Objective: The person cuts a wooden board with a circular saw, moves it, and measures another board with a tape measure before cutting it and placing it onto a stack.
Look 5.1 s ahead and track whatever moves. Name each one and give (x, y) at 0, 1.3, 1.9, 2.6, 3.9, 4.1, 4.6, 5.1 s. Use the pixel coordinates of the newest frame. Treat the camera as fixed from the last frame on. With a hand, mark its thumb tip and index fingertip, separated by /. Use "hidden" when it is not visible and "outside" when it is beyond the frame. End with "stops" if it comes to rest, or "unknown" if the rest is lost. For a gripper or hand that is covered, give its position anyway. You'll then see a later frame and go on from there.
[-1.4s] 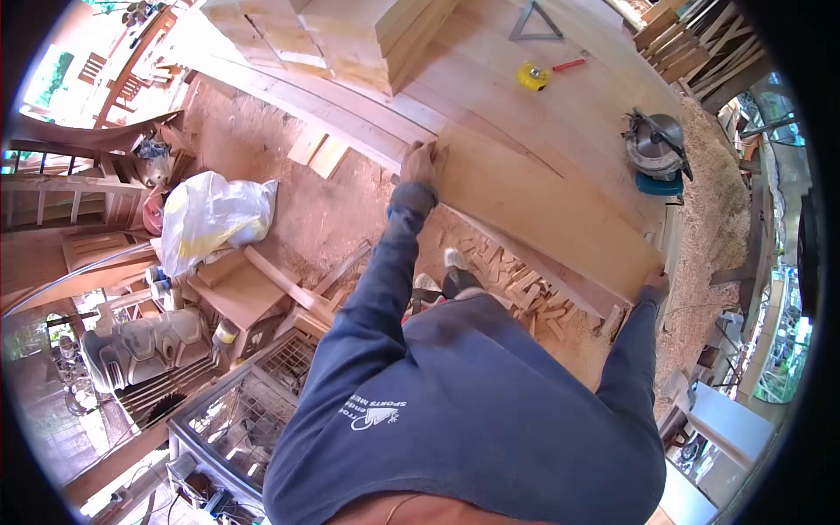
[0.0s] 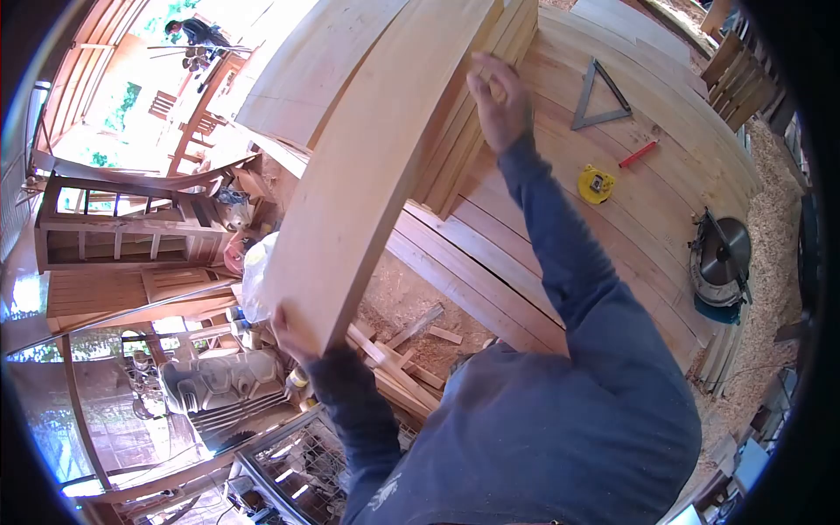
wide pale wooden board: (374, 164) (388, 62) stops
wide pale wooden board: (404, 210) (404, 210) (404, 210) (392, 186) (414, 396) (428, 402) (504, 394) (599, 361)
left hand: (274, 312)/(281, 296) (343, 265)/(343, 260) (336, 291)/(338, 292) (358, 322)/(362, 323) (410, 339)/(427, 342) (419, 355)/(434, 354) (477, 384)/(496, 388) (567, 390)/(572, 396)
right hand: (471, 74)/(476, 55) (394, 278)/(400, 266) (394, 230)/(402, 241) (385, 200)/(390, 213) (470, 449)/(470, 457) (518, 477)/(510, 477) outside/(570, 506) (682, 448)/(671, 441)

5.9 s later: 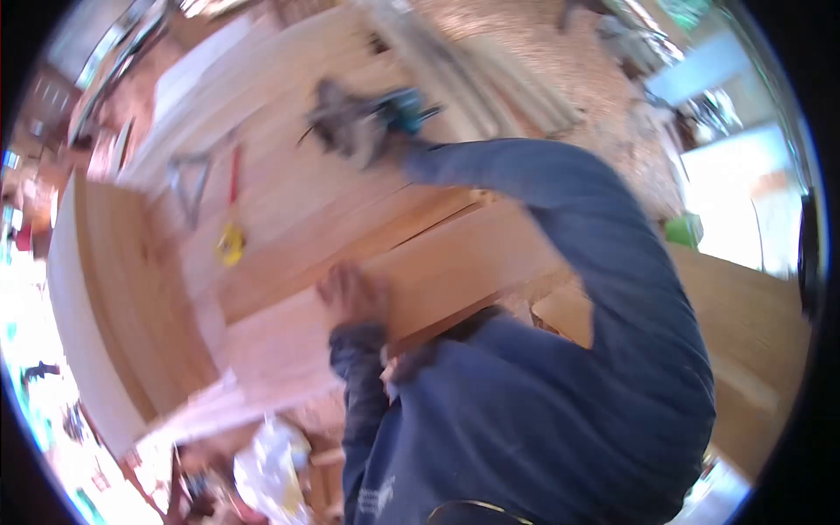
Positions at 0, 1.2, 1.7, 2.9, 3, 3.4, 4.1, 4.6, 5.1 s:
wide pale wooden board: (400, 289) (446, 264) (428, 297) (427, 290) (424, 292) (418, 296) (432, 288) (439, 295) (439, 292)
teal circular saw: (365, 121) (658, 258) (619, 329) (620, 324) (620, 323) (618, 322) (619, 315) (616, 307) (614, 299)
left hand: (379, 279)/(349, 261) (478, 300)/(473, 259) (490, 279)/(478, 249) (515, 226)/(483, 203) (516, 225)/(483, 203) (516, 229)/(484, 209) (574, 239)/(534, 192) (580, 254)/(547, 194) (577, 244)/(547, 193)
right hand: (397, 158)/(382, 148) (653, 278)/(657, 269) (621, 333)/(624, 321) (623, 324)/(628, 321) (623, 323)/(628, 319) (621, 323)/(627, 318) (621, 322)/(627, 319) (621, 318)/(627, 316) (621, 314)/(628, 311)

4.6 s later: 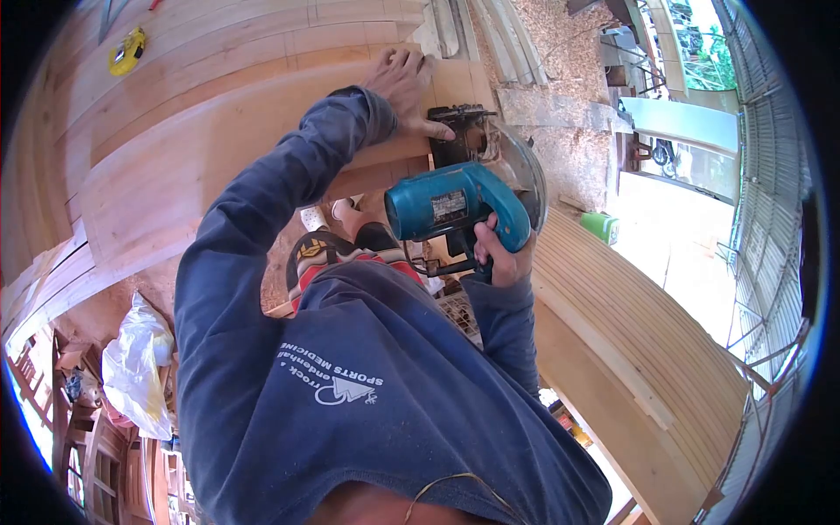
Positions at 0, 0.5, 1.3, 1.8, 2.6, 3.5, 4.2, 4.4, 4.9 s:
wide pale wooden board: (262, 139) (265, 136) (272, 123) (272, 117) (268, 129) (268, 136) (263, 150) (265, 153) (260, 169)
teal circular saw: (469, 194) (469, 186) (468, 187) (466, 184) (468, 184) (468, 182) (466, 180) stops
left hand: (446, 136)/(426, 58) (446, 125)/(428, 59) (438, 128)/(434, 51) (442, 131)/(440, 48) (449, 122)/(431, 62) (451, 118)/(435, 64) (449, 113)/(434, 74) (450, 112)/(436, 77) (450, 109)/(431, 91)

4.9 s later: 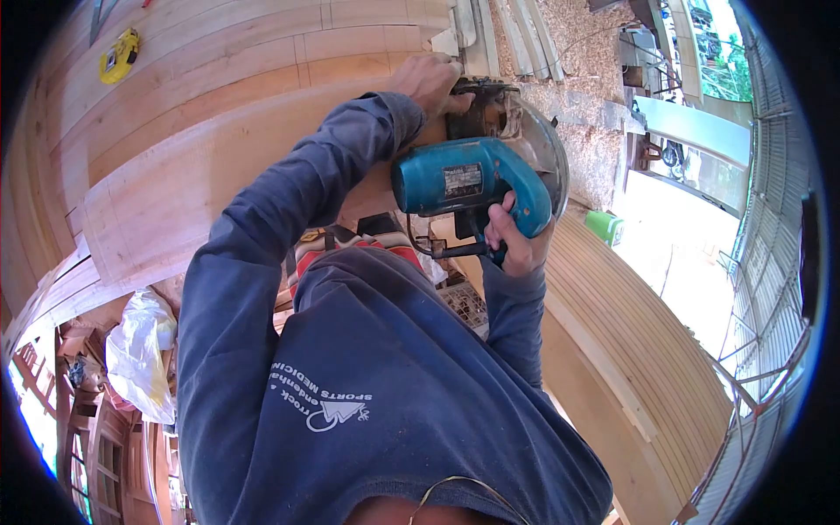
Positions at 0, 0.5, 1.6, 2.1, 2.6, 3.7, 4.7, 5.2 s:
wide pale wooden board: (266, 154) (265, 162) (263, 180) (257, 183) (252, 191) (344, 196) hidden (224, 119)
teal circular saw: (480, 171) (480, 171) (477, 169) (475, 169) (472, 169) (531, 166) (634, 214) (639, 213)
left hand: (467, 100)/(448, 80) (474, 99)/(445, 84) (442, 117)/(422, 104) (441, 119)/(427, 106) (442, 115)/(428, 107) (413, 101)/(405, 99) unknown
right hand: (494, 207)/(506, 208) (493, 207)/(506, 206) (490, 213)/(503, 202) (491, 209)/(502, 206) (488, 211)/(501, 207) (520, 198)/(538, 168) (634, 230)/(638, 221) (644, 233)/(647, 221)

